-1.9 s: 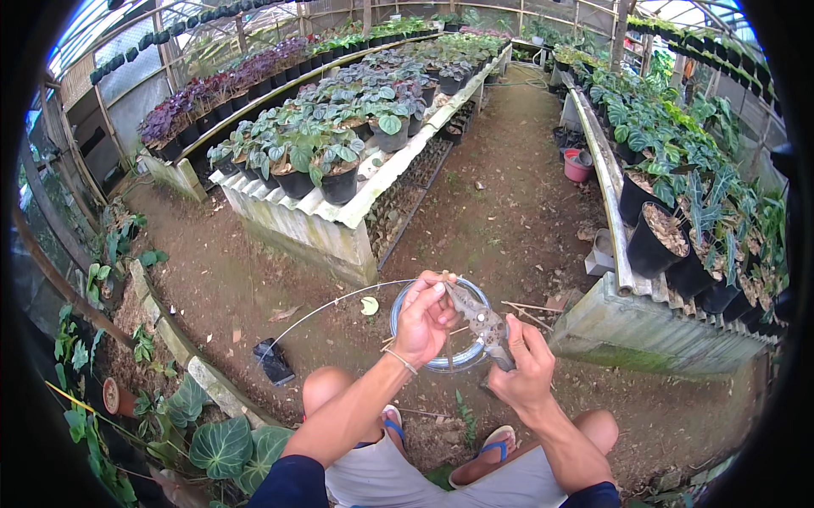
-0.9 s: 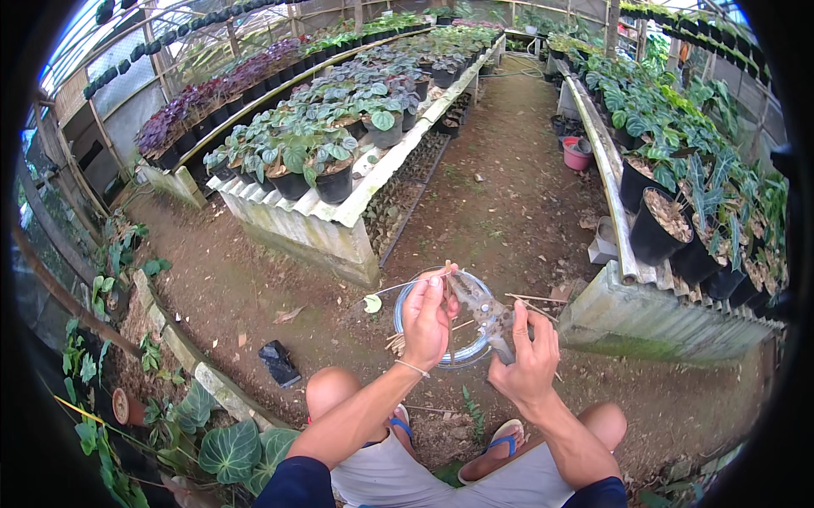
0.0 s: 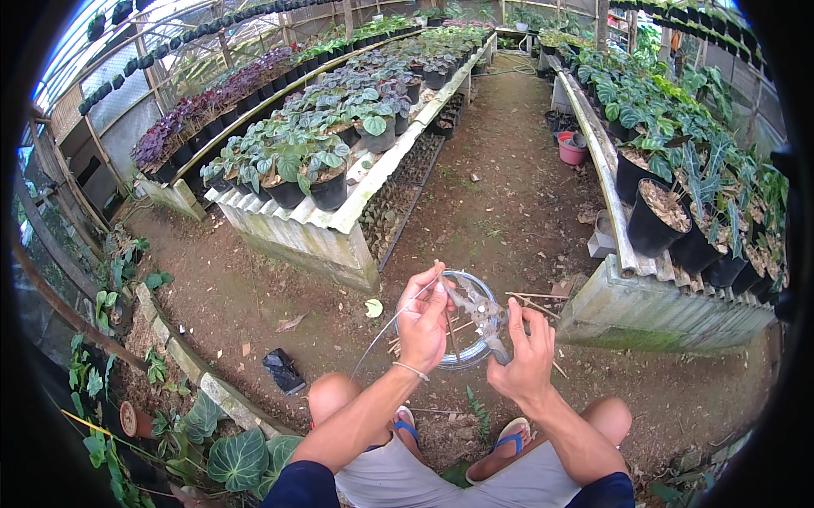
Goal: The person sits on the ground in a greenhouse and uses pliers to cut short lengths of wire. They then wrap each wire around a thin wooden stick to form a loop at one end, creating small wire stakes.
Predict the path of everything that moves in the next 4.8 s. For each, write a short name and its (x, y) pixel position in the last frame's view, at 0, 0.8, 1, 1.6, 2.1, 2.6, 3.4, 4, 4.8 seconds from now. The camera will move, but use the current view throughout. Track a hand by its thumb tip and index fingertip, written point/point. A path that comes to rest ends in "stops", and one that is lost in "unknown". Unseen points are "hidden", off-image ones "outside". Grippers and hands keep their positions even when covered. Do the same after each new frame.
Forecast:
grey-handled pliers: (486, 315) (478, 320) (480, 324) (481, 322) (474, 324) (473, 327) (473, 328) (471, 330) (522, 311)
thin wooden stick: (449, 320) (451, 328) (452, 329) (450, 332) (449, 331) (454, 337) (455, 339) (429, 286) (429, 307)
cut length of thin wire: (390, 321) (378, 332) (350, 288) (348, 319) (339, 303) (336, 294) (350, 269) (385, 291) (385, 302)
left hand: (443, 287)/(440, 268) (446, 292)/(450, 274) (448, 291)/(451, 273) (437, 283)/(445, 281) (434, 283)/(436, 283) (432, 284)/(432, 284) (419, 281)/(425, 285) (415, 282)/(422, 286) (414, 291)/(423, 293)
right hand: (498, 351)/(513, 300) (491, 357)/(502, 310) (490, 355)/(501, 310) (496, 354)/(499, 309) (488, 362)/(496, 312) (484, 365)/(492, 318) (494, 356)/(495, 316) (490, 356)/(491, 316) (508, 359)/(507, 313)

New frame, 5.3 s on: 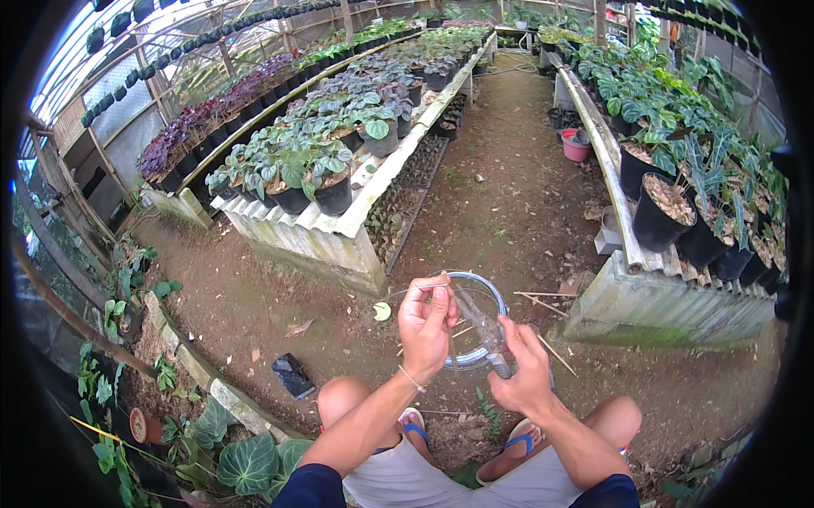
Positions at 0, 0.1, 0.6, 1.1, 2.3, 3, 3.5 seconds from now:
grey-handled pliers: (486, 333) (486, 333) (484, 339) (483, 343) (541, 313) (565, 330) (542, 329)
thin wooden stick: (450, 333) (452, 333) (453, 336) (453, 337) (481, 305) (488, 300) (489, 299)
cut length of thin wire: (392, 295) (397, 302) (397, 298) (396, 297) (496, 324) (508, 328) (502, 325)
left hand: (441, 288)/(444, 284) (447, 291)/(449, 287) (443, 295)/(438, 298) (446, 298)/(437, 302) (483, 313)/(475, 307) (482, 305)/(477, 311) (484, 308)/(483, 300)
right hand: (499, 367)/(503, 317) (497, 369)/(501, 320) (493, 373)/(495, 323) (489, 377)/(489, 327) (506, 348)/(510, 320) (522, 357)/(534, 330) (513, 356)/(520, 330)

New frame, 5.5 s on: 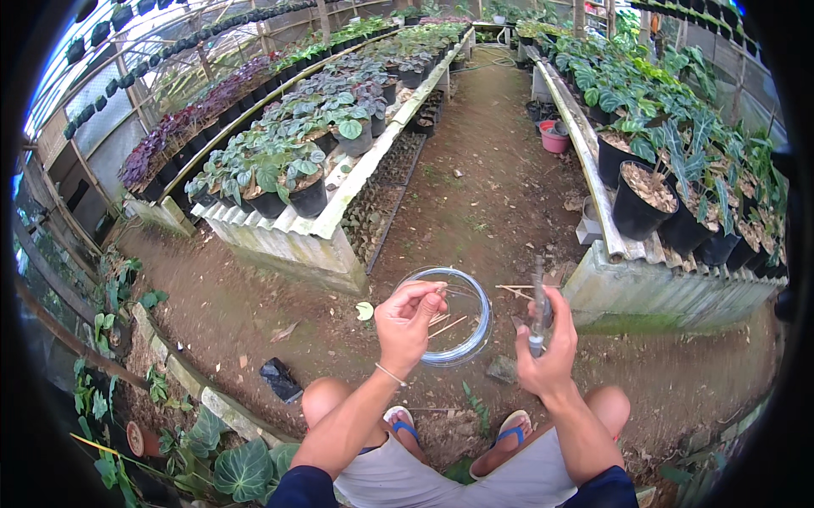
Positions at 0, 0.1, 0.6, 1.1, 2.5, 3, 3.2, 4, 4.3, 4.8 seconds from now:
grey-handled pliers: (539, 315) (503, 329) (468, 344) (475, 345) (469, 344) (472, 340) (474, 339) (481, 340) (479, 341) (475, 346)
thin wooden stick: (436, 290) (432, 285) (430, 288) (395, 300) (428, 288) (438, 283) (439, 283) (440, 288) (440, 289) (433, 294)
cut length of thin wire: (458, 291) (449, 285) (416, 263) (404, 258) (415, 272) (412, 273) (446, 269) (465, 280) (460, 281) (452, 279)
left hand: (437, 296)/(441, 287) (431, 291)/(431, 282) (431, 291)/(429, 283) (427, 291)/(431, 285) (424, 296)/(424, 283) (431, 291)/(435, 282) (432, 290)/(439, 280) (431, 296)/(440, 284) (429, 297)/(438, 284) (420, 297)/(430, 290)
right hand: (519, 328)/(534, 288) (494, 357)/(502, 316) (468, 378)/(467, 348) (476, 382)/(470, 358) (473, 381)/(465, 360) (476, 374)/(472, 348) (479, 370)/(479, 339) (486, 371)/(484, 336) (486, 372)/(481, 341) (480, 378)/(472, 349)

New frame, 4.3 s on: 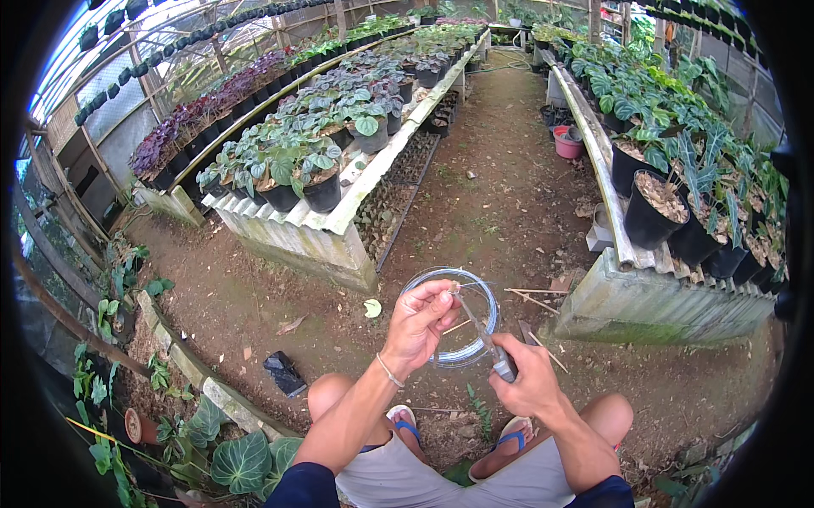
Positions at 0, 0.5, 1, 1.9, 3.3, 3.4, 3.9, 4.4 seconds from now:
grey-handled pliers: (490, 343) (485, 348) (480, 353) (480, 352) (477, 363) stops
thin wooden stick: (454, 290) (447, 294) (445, 294) (446, 293) (438, 307) (438, 307) (438, 310) (434, 315)
cut length of thin wire: (474, 282) (467, 280) (467, 277) (463, 273) (472, 299) (473, 298) (475, 312) (471, 323)
left hand: (443, 297)/(452, 284) (434, 296)/(444, 290) (439, 304)/(438, 302) (443, 299)/(444, 301) (435, 318)/(448, 298) (435, 318)/(448, 298) (439, 313)/(452, 302) (433, 320)/(450, 313)
right hand: (495, 374)/(492, 343) (489, 380)/(483, 351) (483, 394)/(473, 370) (478, 397)/(470, 374) (485, 401)/(476, 371) stops

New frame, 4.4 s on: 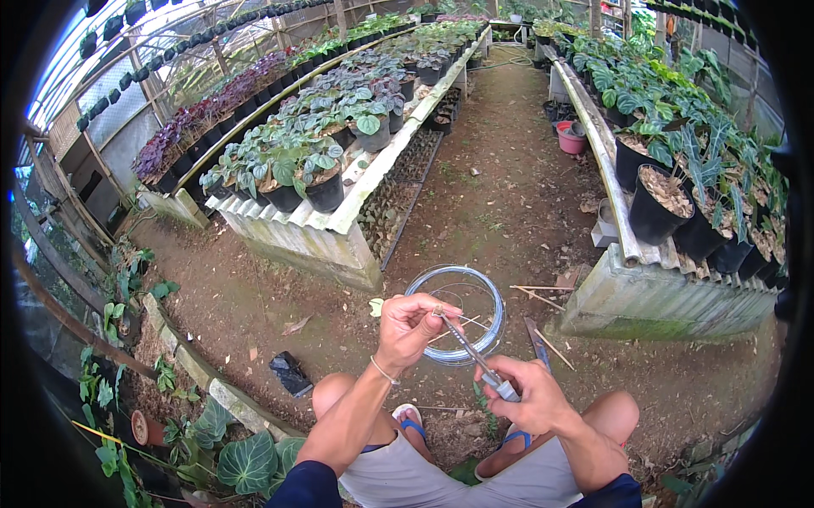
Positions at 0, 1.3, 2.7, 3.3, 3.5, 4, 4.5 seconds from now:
grey-handled pliers: (482, 363) (552, 342) (540, 290) (565, 296) (564, 301) (551, 318) (541, 307)
thin wooden stick: (438, 314) (436, 299) (483, 300) (486, 307) (480, 309) (477, 301) (472, 306)
cut length of thin wire: (474, 321) (451, 317) (496, 311) (506, 310) (504, 315) (497, 319) (479, 323)
left hand: (436, 319)/(453, 312) (433, 301)/(443, 295) (473, 301)/(481, 292) (479, 313)/(478, 298) (484, 318)/(476, 300) (475, 311)/(478, 293) (466, 310)/(474, 297)
right hand: (492, 403)/(480, 374) (527, 384)/(518, 347) (499, 318)/(514, 288) (520, 318)/(538, 291) (519, 324)/(536, 299) (506, 337)/(523, 314) (514, 338)/(520, 300)

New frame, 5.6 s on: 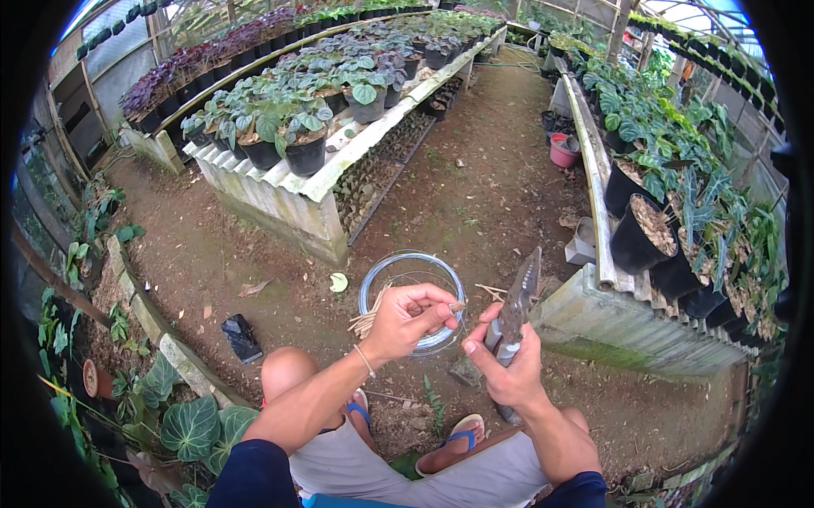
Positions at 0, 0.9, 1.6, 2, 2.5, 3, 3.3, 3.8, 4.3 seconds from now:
grey-handled pliers: (514, 315) (524, 303) (521, 297) (478, 307) (492, 306) (502, 301) (455, 351) (557, 306) (572, 295)
thin wooden stick: (455, 307) (453, 313) (459, 303) (399, 332) (417, 351) (422, 348) (405, 327) (414, 337) (407, 343)
cut length of thin wire: (463, 323) (468, 328) (455, 401) (419, 372) (453, 386) (459, 393) (444, 391) (483, 300) (493, 299)
left hand: (448, 306)/(457, 303) (441, 306)/(455, 304) (447, 304)/(459, 298) (430, 282)/(436, 276) (451, 312)/(456, 313) (449, 308)/(456, 309) (416, 275)/(425, 276) (433, 288)/(441, 285) (441, 307)/(454, 305)
right hand: (467, 345)/(483, 318) (479, 344)/(492, 311) (484, 328)/(498, 298) (488, 333)/(500, 295) (464, 322)/(478, 305) (472, 325)/(483, 300) (461, 359)/(453, 329) (518, 337)/(529, 304) (542, 315)/(547, 288)

